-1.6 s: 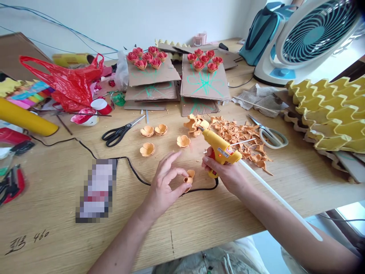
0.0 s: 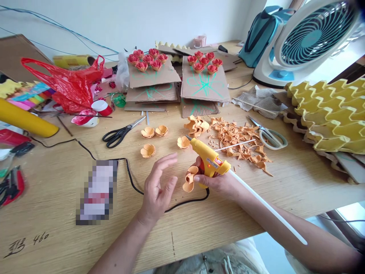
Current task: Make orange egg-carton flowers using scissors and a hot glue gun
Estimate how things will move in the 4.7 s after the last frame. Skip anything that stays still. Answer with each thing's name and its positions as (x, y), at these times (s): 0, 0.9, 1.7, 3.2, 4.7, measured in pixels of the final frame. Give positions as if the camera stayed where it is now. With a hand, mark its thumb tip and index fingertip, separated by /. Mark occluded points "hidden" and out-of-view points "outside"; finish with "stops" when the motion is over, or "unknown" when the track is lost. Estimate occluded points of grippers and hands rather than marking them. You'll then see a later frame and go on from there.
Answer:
orange egg-carton flower bud: (190, 180) (189, 179) (187, 183) (181, 175) (187, 176)
left hand: (175, 176)/(178, 161) (188, 184)/(189, 177) (187, 185)/(187, 181) (181, 177)/(179, 179) (185, 178)/(185, 176)
right hand: (192, 179)/(198, 169) (191, 181)/(197, 171) (189, 183)/(195, 175) (191, 172)/(197, 172) (188, 176)/(189, 173)

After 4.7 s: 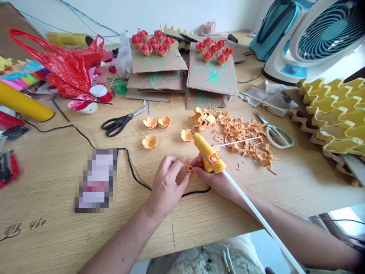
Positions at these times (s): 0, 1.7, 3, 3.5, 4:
yellow hot glue gun: (208, 155) (215, 188) (214, 185) (214, 185) hidden
right hand: (191, 170)/(192, 167) (204, 196)/(209, 204) (204, 193)/(211, 203) (207, 193)/(211, 203) unknown

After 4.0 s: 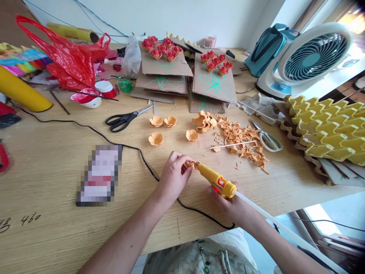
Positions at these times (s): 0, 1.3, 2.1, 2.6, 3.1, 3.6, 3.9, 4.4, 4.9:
yellow hot glue gun: hidden (214, 155) (208, 156) (207, 156) (207, 156) (207, 156) (206, 157) (213, 153) (217, 152)
orange egg-carton flower bud: (190, 164) (193, 166) (195, 164) (195, 165) (196, 163) (196, 163) (195, 163) (194, 162) (199, 164)
left hand: (190, 166)/(194, 164) (187, 167)/(197, 163) (190, 166)/(193, 163) (189, 166)/(194, 164) (192, 168)/(195, 165) (191, 168)/(195, 165) (192, 167)/(196, 164) (194, 165)/(194, 164) (198, 167)/(200, 163)

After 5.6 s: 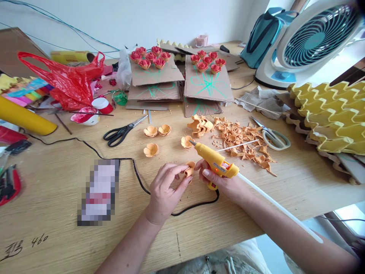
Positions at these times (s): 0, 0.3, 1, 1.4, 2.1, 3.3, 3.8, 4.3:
orange egg-carton flower bud: (189, 170) (194, 174) (194, 177) stops
left hand: (188, 175)/(188, 169) (193, 178)/(193, 171) (195, 180)/(194, 175) (196, 181)/(194, 177) (197, 181)/(195, 175) (197, 187)/(195, 167) (196, 185)/(195, 176) (197, 187)/(194, 176)
right hand: (201, 171)/(201, 173) (195, 176)/(203, 175) (197, 177)/(202, 174) (197, 177)/(202, 174) (197, 176)/(202, 173) (198, 179)/(202, 175) stops

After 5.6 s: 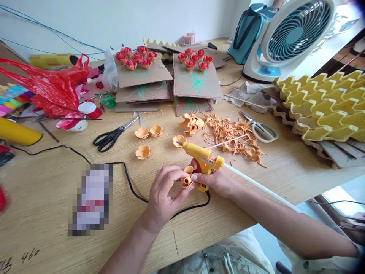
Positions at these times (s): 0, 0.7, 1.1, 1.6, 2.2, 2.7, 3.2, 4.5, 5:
yellow hot glue gun: (204, 160) (204, 160) (205, 160) (204, 163) (203, 162) (210, 171) (206, 176) (205, 180) (206, 185)
orange egg-carton flower bud: (188, 178) (188, 179) (188, 180) (186, 181) (185, 181) (169, 172) (166, 173) stops
left hand: (189, 183)/(188, 177) (188, 185)/(189, 175) (187, 186)/(190, 177) (190, 186)/(188, 177) (190, 188)/(185, 177) (172, 177)/(167, 168) (171, 177)/(165, 167) (170, 177)/(166, 167) (169, 178)/(162, 167)
right hand: (191, 179)/(196, 171) (191, 180)/(196, 172) (192, 181)/(196, 173) (191, 181)/(194, 176) (190, 180)/(194, 175) (199, 183)/(201, 187) (196, 189)/(199, 190) (192, 190)/(204, 191) (194, 191)/(203, 191)

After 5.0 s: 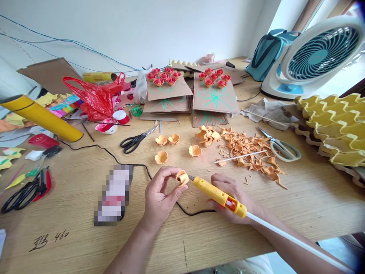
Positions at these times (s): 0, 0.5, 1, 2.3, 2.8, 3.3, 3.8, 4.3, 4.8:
yellow hot glue gun: (220, 197) (226, 191) (223, 192) (222, 177) (218, 172) (217, 174) (218, 173) stops
orange egg-carton flower bud: (182, 177) (183, 179) (185, 181) (189, 183) (200, 189) stops
left hand: (185, 184)/(181, 173) (185, 183)/(183, 174) (186, 186)/(185, 176) (191, 189)/(187, 178) (204, 194)/(202, 186) (203, 194)/(201, 190) (205, 193)/(203, 188) stops
right hand: (207, 201)/(216, 202) (211, 199)/(220, 202) (211, 200)/(220, 203) (205, 187)/(215, 189) (207, 189)/(210, 183) (207, 191)/(208, 183) (208, 190)/(210, 182) (208, 188)/(204, 182) (207, 188)/(206, 183)

